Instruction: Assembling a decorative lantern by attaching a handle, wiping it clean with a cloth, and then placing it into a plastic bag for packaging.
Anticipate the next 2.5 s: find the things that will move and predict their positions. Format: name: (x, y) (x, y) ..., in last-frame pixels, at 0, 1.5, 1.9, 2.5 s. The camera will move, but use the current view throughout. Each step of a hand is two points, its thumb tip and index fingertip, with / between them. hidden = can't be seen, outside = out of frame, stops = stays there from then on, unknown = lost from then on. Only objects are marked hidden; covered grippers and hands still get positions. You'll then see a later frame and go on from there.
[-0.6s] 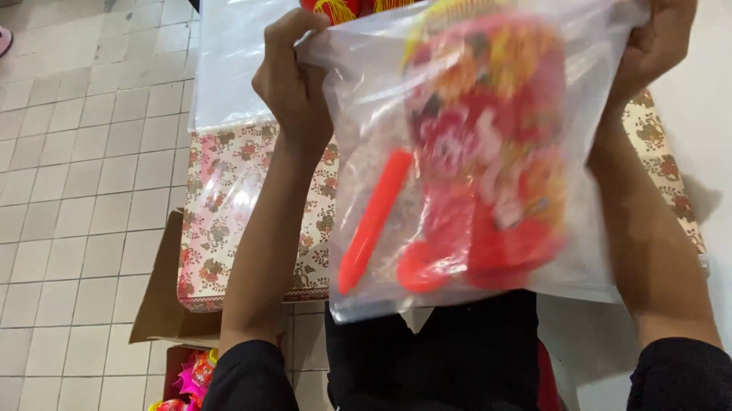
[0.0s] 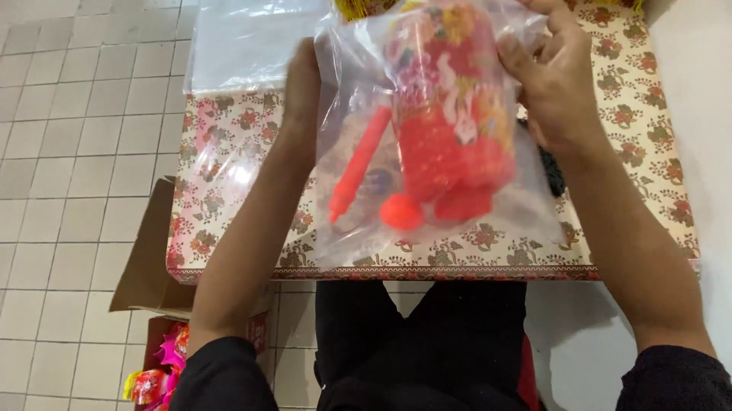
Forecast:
clear plastic bag containing a red lantern and handle: (432, 126) (161, 166) (55, 332) (164, 285)
left hand: (321, 37)/(352, 48) (83, 191)/(82, 176) outside (155, 293)/(128, 278)
right hand: (503, 43)/(507, 10) (221, 113)/(227, 98) unknown

